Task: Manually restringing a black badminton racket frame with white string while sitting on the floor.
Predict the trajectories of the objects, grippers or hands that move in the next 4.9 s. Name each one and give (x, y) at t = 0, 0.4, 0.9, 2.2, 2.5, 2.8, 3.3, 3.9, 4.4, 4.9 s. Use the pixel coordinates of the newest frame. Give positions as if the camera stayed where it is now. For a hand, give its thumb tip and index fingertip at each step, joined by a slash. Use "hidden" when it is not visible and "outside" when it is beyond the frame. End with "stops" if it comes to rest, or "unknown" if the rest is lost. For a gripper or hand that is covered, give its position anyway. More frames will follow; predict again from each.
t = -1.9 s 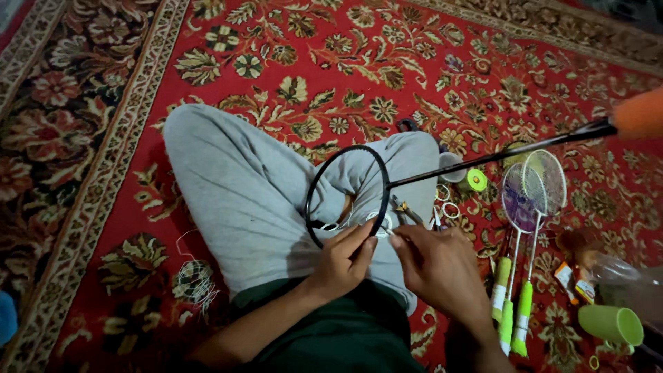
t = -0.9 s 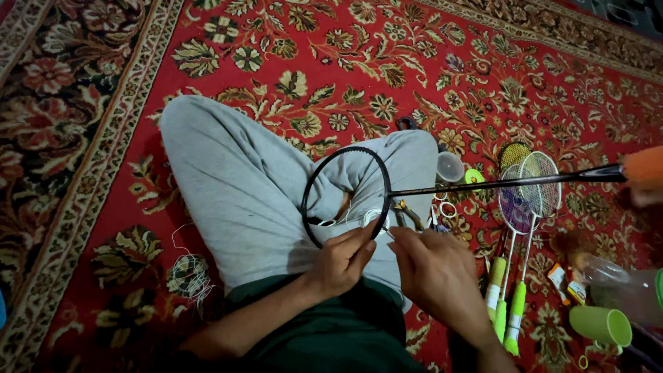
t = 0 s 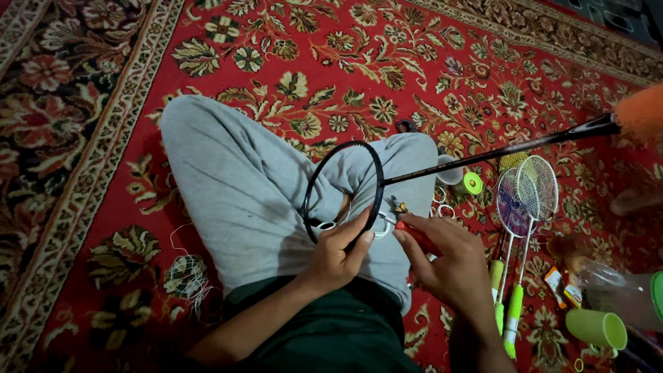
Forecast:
black badminton racket with orange grip: (387, 181) (390, 189) (392, 200) (392, 208) (390, 209) (388, 201) (392, 204) (396, 205) (382, 172) (342, 172)
small red-handled awl: (406, 228) (408, 233) (402, 242) (391, 237) (385, 233) (411, 243) (411, 238) (400, 229) (412, 230) (396, 229)
left hand: (370, 237)/(374, 207) (371, 241)/(375, 211) (370, 249)/(375, 222) (372, 249)/(380, 220) (370, 249)/(377, 222) (368, 243)/(373, 211) (371, 245)/(377, 214) (377, 247)/(381, 214) (365, 211)/(369, 187) (328, 204)/(330, 184)
right hand: (395, 237)/(400, 220) (399, 239)/(405, 223) (387, 242)/(404, 240) (392, 248)/(392, 233) (399, 247)/(388, 236) (404, 252)/(412, 237) (402, 243)/(408, 228) (401, 235)/(413, 247) (410, 239)/(414, 220) (391, 236)/(394, 226)

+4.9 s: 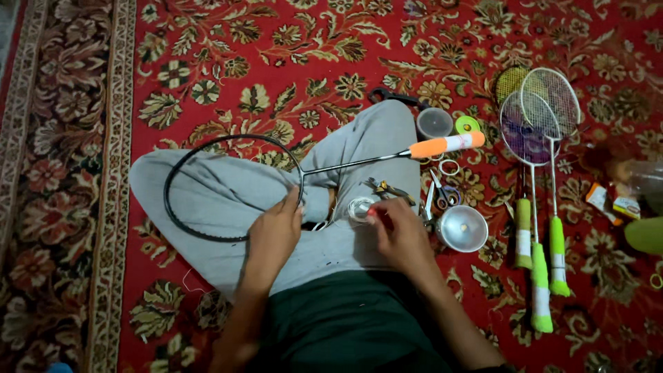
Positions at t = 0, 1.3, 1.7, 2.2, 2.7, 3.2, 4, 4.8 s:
small red-handled awl: (373, 212) (390, 205) (419, 213) hidden hidden hidden hidden hidden
dark pliers with yellow trim: (390, 191) (391, 194) (416, 199) (459, 209) (508, 255) (465, 232) stops
long loose white string: (194, 288) hidden hidden hidden hidden hidden (252, 311) (259, 275)
left hand: (300, 210)/(298, 189) (362, 226)/(364, 219) (371, 223)/(375, 217) (363, 222)/(368, 214) (406, 237)/(412, 218) (502, 228)/(500, 229) (278, 260)/(254, 278) (277, 260)/(273, 234)
right hand: (371, 220)/(370, 210) (388, 212)/(395, 206) (415, 214)/(417, 208) (460, 223)/(463, 222) (518, 256)/(519, 254) (588, 337)/(585, 330) (293, 280)/(290, 232) (268, 244)/(274, 253)

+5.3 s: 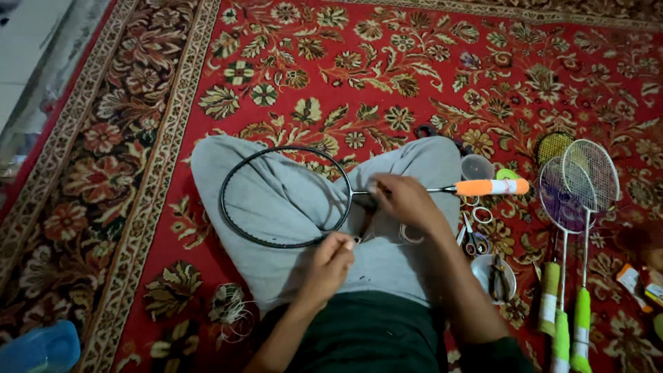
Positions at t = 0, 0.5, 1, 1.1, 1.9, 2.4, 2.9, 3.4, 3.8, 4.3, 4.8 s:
black badminton racket with orange grip: (354, 193) (400, 232) (394, 247) (395, 247) (397, 249) (397, 254) (401, 258) (403, 298) (400, 299) (407, 311) (409, 323)
long loose white string: (249, 311) (271, 307) (296, 301) (297, 300) (298, 302) (300, 302) (303, 302) (324, 326) (351, 255) (360, 259) (362, 260)
left hand: (352, 246)/(353, 250) (380, 250)/(390, 250) (389, 258)/(395, 256) (389, 258)/(393, 254) (389, 253)/(391, 257) (391, 252)/(392, 247) (367, 250)/(364, 246) (320, 196)/(328, 195) (321, 198)/(322, 199) (318, 188)/(325, 193) (321, 183)/(325, 188)
right hand: (371, 189)/(372, 190) (408, 252)/(401, 235) (400, 269)/(400, 262) (401, 267)/(402, 261) (402, 270)/(403, 263) (403, 277)/(405, 274) (398, 259)/(392, 252) (412, 290)/(407, 286) (410, 292)/(405, 288) (422, 308)/(418, 302) (428, 323)/(422, 316)

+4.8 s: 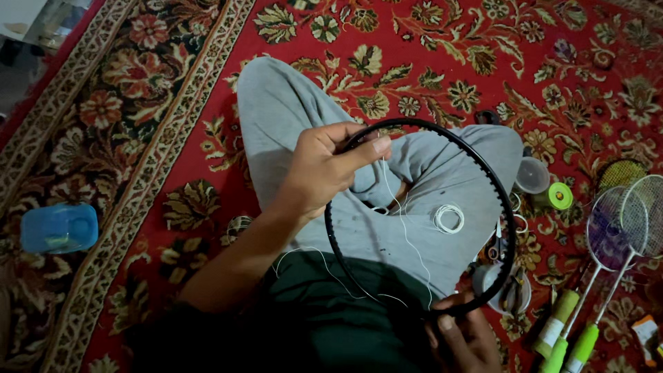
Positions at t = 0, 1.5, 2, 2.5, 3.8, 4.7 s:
black badminton racket with orange grip: (433, 315) (437, 272) (444, 230) (432, 221) (390, 158) (390, 157)
long loose white string: (406, 238) (384, 123) (425, 144) (414, 150) (390, 146) (391, 140)
left hand: (387, 142)/(387, 150) (301, 104)/(303, 139) (434, 240)/(433, 243) (425, 221)/(425, 236) (391, 154)/(372, 170) (385, 169)/(394, 159)
right hand: (442, 317)/(438, 308) (437, 274)/(442, 278) (455, 225)/(448, 220) (438, 219)/(425, 215) (391, 174)/(387, 181) (396, 180)/(394, 191)

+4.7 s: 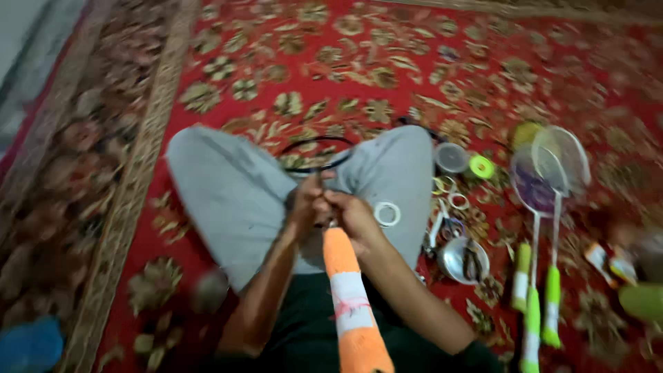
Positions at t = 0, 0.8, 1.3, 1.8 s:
black badminton racket with orange grip: (320, 175) (294, 134) (301, 166) (319, 167)
long loose white string: (316, 161) (216, 140) (294, 242) hidden
left hand: (325, 188)/(332, 177) (295, 138)/(318, 141) (412, 150)/(403, 124) (327, 172)/(337, 142)
right hand: (323, 192)/(324, 201) (364, 206)/(338, 200) (363, 243)/(347, 218) (427, 226)/(415, 233)

